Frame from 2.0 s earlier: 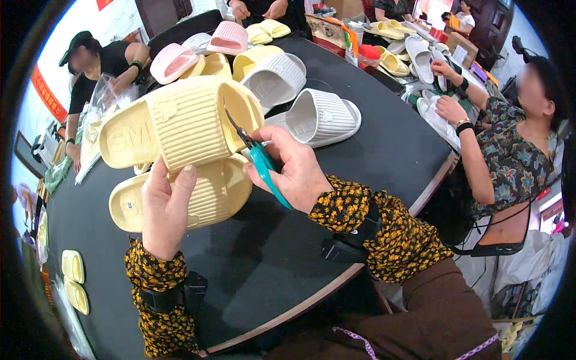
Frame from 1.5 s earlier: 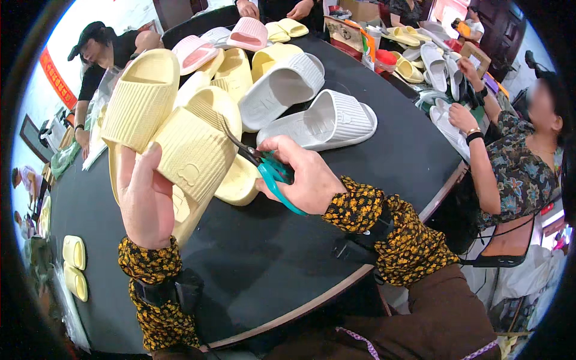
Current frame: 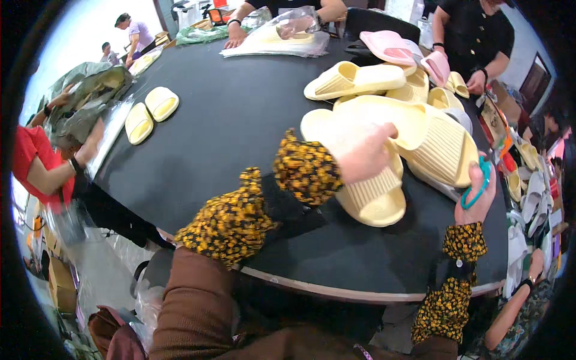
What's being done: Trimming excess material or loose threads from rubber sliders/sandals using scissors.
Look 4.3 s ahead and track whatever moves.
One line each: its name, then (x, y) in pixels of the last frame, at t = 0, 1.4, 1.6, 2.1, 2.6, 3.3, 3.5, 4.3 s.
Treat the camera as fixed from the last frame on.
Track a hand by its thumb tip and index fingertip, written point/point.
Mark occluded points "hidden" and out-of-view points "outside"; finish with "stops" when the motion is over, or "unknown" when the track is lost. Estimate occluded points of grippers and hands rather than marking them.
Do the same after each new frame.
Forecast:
teal-handled scissors: (479, 178) (451, 153) (446, 157) (452, 161) (461, 166) (436, 171) (444, 164) (487, 165)
yellow ribbed slider: (416, 135) (390, 155) (384, 160) (382, 164) (392, 172) (377, 187) (383, 177) (425, 145)
yellow ribbed slider: (367, 187) (367, 187) (353, 204) (343, 200) (336, 199) (335, 206) (341, 197) (388, 162)
left hand: (380, 150)/(387, 134) (275, 194)/(295, 142) (294, 198)/(293, 143) (290, 198)/(303, 145) (279, 219)/(303, 152) (283, 227)/(319, 166) (293, 217)/(327, 154) (348, 170)/(367, 125)
right hand: (475, 163)/(478, 153) (445, 161)/(448, 144) (440, 167)/(441, 146) (443, 169)/(442, 150) (451, 174)/(449, 152) (429, 182)/(424, 160) (435, 171)/(432, 155) (487, 153)/(479, 151)

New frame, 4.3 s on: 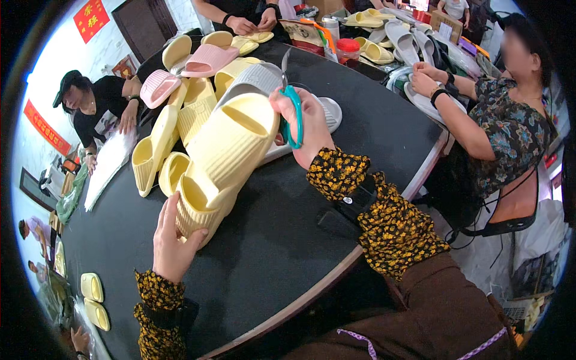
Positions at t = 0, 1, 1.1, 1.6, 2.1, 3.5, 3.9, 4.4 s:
teal-handled scissors: (291, 99) (253, 137) (251, 141) (268, 145) (271, 143) (244, 160) stops
yellow ribbed slider: (229, 148) (258, 113) stops
yellow ribbed slider: (198, 214) (214, 159) (209, 169) stops
left hand: (199, 233)/(175, 193) (210, 192)/(202, 170) (210, 202)/(203, 185) (228, 261)/(226, 255) (192, 254)/(193, 249) stops
right hand: (275, 95)/(273, 97) (239, 146)/(242, 130) (241, 152)/(245, 134) (255, 157)/(256, 138) (260, 148)/(261, 137) (235, 171)/(240, 151) stops

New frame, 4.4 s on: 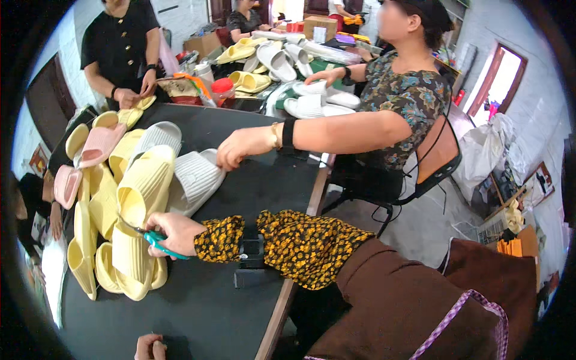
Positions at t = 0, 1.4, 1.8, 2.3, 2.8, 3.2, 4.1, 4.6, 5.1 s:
teal-handled scissors: (153, 238) (156, 244) (156, 229) (157, 222) (160, 222) (159, 215) (154, 224) (151, 230) (151, 237)
right hand: (151, 252)/(149, 232) (153, 256)/(150, 237) (149, 243)/(151, 223) (151, 233)/(153, 222) (152, 233)/(156, 219) (152, 224)/(154, 211) (147, 233)/(150, 218) (145, 240)/(146, 222) (146, 249)/(143, 226)

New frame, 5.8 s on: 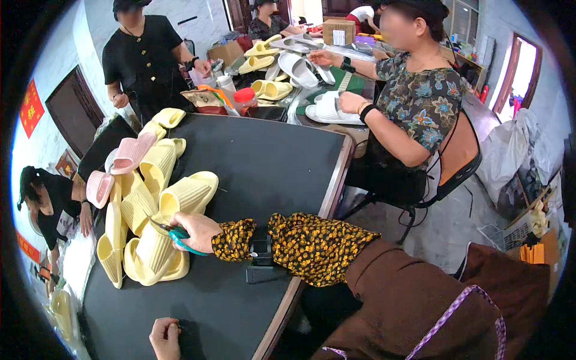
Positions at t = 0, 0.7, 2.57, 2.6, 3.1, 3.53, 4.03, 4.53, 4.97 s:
teal-handled scissors: (177, 237) (178, 238) (198, 271) stops
left hand: (171, 325)/(174, 324) (172, 324)/(174, 320) (147, 281)/(156, 276) (153, 282)/(162, 275) (203, 311)/(184, 299) (243, 321)/(223, 309) (260, 353)/(241, 327) (256, 348)/(255, 327) (272, 339)/(249, 328)
right hand: (175, 244)/(174, 224) (175, 247)/(173, 226) (203, 137)/(198, 134) (222, 121)/(219, 118) (283, 99)/(282, 99) (300, 94)/(298, 91) (319, 97)/(318, 96) (289, 86)/(287, 85) (312, 103)/(312, 101)

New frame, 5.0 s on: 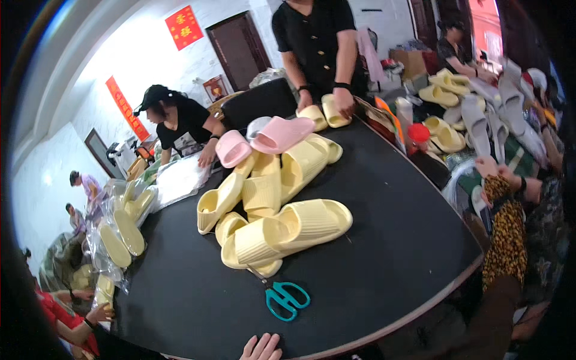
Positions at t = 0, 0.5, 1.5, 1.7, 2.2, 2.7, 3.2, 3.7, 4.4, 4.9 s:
left hand: outside/(279, 350) outside/(284, 347) (311, 358)/(290, 341) outside/(282, 351) outside/(278, 349) outside/(276, 349) outside/(253, 354) outside/(282, 356) outside/(294, 351) (278, 358)/(275, 340)
right hand: (476, 173)/(477, 170) (453, 165)/(449, 161) (480, 190)/(482, 189) (480, 185)/(482, 187) (480, 185)/(482, 187) (485, 186)/(487, 187) (448, 162)/(448, 156) (470, 171)/(464, 158) (429, 199)/(424, 194) (364, 244)/(354, 232)

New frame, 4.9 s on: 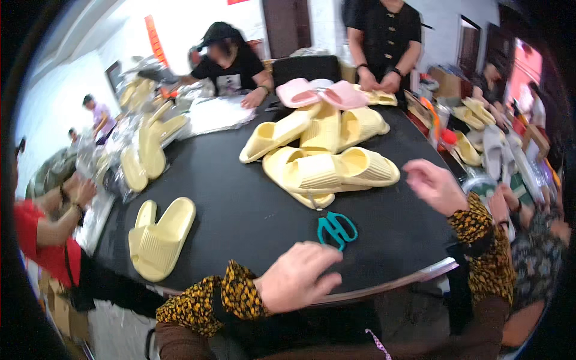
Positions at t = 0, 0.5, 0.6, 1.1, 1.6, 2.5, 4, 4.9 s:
teal-handled scissors: (332, 225) (332, 225) (332, 225) (332, 225) (332, 225) (332, 225) (334, 208) (333, 213)
small pink candy packet: hidden (294, 188) (300, 191) (308, 203) (311, 209) (288, 187) (289, 176) (296, 184)
left hand: (331, 278)/(337, 254) (318, 198)/(329, 193) (319, 196)/(330, 193) (321, 202)/(327, 202) (320, 210)/(326, 208) (296, 185)/(299, 190) (284, 177)/(288, 175) (291, 179)/(296, 180)
right hand: (417, 184)/(412, 173) (325, 196)/(320, 187) (325, 195)/(322, 188) (334, 198)/(334, 189) (329, 206)/(329, 201) (330, 240)/(341, 217) (326, 235)/(328, 195) (328, 226)/(325, 199)

